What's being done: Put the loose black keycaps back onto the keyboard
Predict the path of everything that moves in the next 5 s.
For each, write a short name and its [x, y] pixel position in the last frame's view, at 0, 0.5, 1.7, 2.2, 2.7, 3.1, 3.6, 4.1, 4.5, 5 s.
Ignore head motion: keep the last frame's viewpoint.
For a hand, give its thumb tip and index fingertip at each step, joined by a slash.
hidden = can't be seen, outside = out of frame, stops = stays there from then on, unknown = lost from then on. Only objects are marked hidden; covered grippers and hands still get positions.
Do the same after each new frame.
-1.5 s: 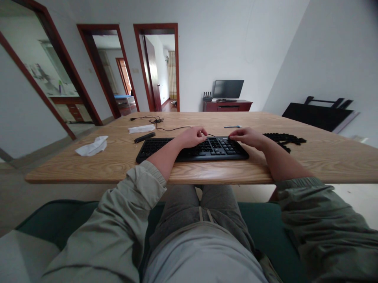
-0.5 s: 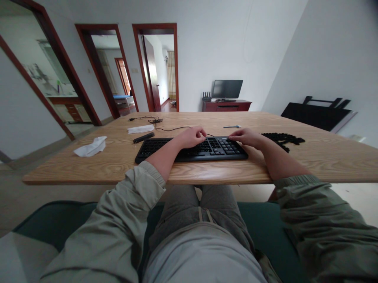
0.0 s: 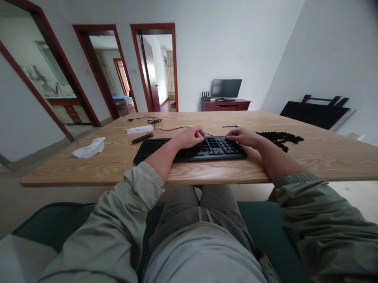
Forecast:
small black keycap: hidden hidden hidden [295, 142] [295, 142] [290, 133] [233, 134] [233, 129] [232, 139] [232, 139]
left hand: [203, 139]/[204, 138] [203, 140]/[204, 138] [197, 131]/[197, 130] [164, 127]/[163, 126] [165, 131]/[165, 128] stops
right hand: [224, 139]/[226, 141] [223, 139]/[226, 141] [252, 124]/[247, 126] [309, 147]/[316, 153] [294, 144]/[298, 145] [288, 134]/[290, 132] [236, 136]/[231, 132] [235, 132]/[236, 129] [232, 139]/[233, 140] [233, 141]/[231, 141]

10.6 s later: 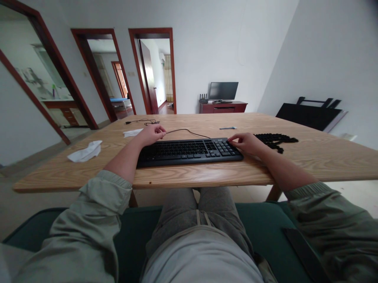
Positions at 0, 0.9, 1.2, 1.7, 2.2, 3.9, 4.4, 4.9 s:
small black keycap: [229, 141] [228, 141] [229, 140] [227, 141] [243, 135] [250, 155] stops
black keycap: hidden hidden hidden hidden hidden [300, 141] [299, 143] [283, 123]
right hand: [230, 143]/[228, 143] [230, 143]/[227, 143] [230, 141]/[227, 141] [229, 143]/[226, 143] [237, 137]/[236, 135] [304, 141]/[300, 141] [298, 145]/[299, 142] [286, 123]/[284, 119]

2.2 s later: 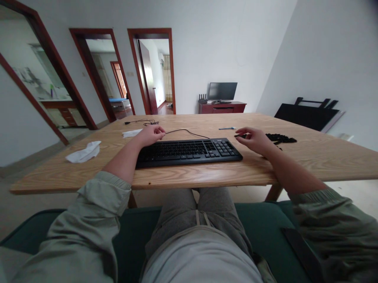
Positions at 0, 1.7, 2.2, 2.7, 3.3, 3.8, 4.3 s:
small black keycap: [242, 135] [249, 156] stops
black keycap: hidden [298, 141] [297, 144] [282, 123] [236, 129] [233, 135] [231, 134]
right hand: [236, 137]/[236, 135] [302, 142]/[299, 141] [296, 145]/[297, 143] [285, 123]/[283, 120] [238, 130]/[238, 127] [235, 133]/[235, 131] [233, 134]/[231, 132]

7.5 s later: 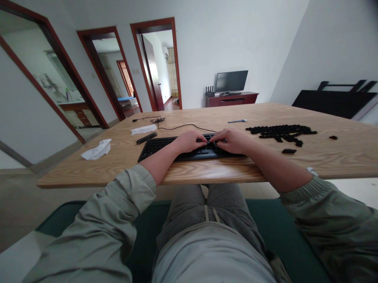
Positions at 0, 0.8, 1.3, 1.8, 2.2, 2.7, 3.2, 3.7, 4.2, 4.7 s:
black keycap: [209, 144] [210, 145] [248, 129] [244, 140] stops
left hand: [206, 144]/[208, 144] [207, 145]/[209, 145] [187, 125]/[187, 123] [188, 129]/[188, 129] stops
right hand: [219, 144]/[209, 144] [216, 146]/[209, 146] [250, 131]/[249, 130] [245, 140]/[242, 141] [245, 142]/[241, 141] [245, 142]/[240, 141] [243, 142]/[240, 142] [246, 140]/[241, 138] [245, 141]/[240, 139] [247, 144]/[239, 141]

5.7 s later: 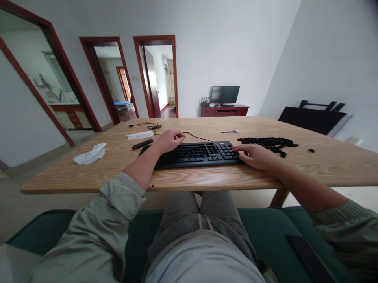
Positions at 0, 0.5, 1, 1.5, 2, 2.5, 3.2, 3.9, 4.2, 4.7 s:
small black keycap: [311, 150] [311, 150] [291, 139] [235, 135] [230, 141] [231, 143] [231, 144] [230, 143] [230, 145] [229, 139]
right hand: [239, 155]/[231, 153] [300, 139]/[304, 147] [288, 139]/[287, 139] [236, 134]/[233, 134] [233, 140]/[231, 141] [231, 144]/[230, 145] [229, 145]/[231, 147] [230, 144]/[228, 145] [230, 146]/[231, 147] [228, 138]/[227, 138]

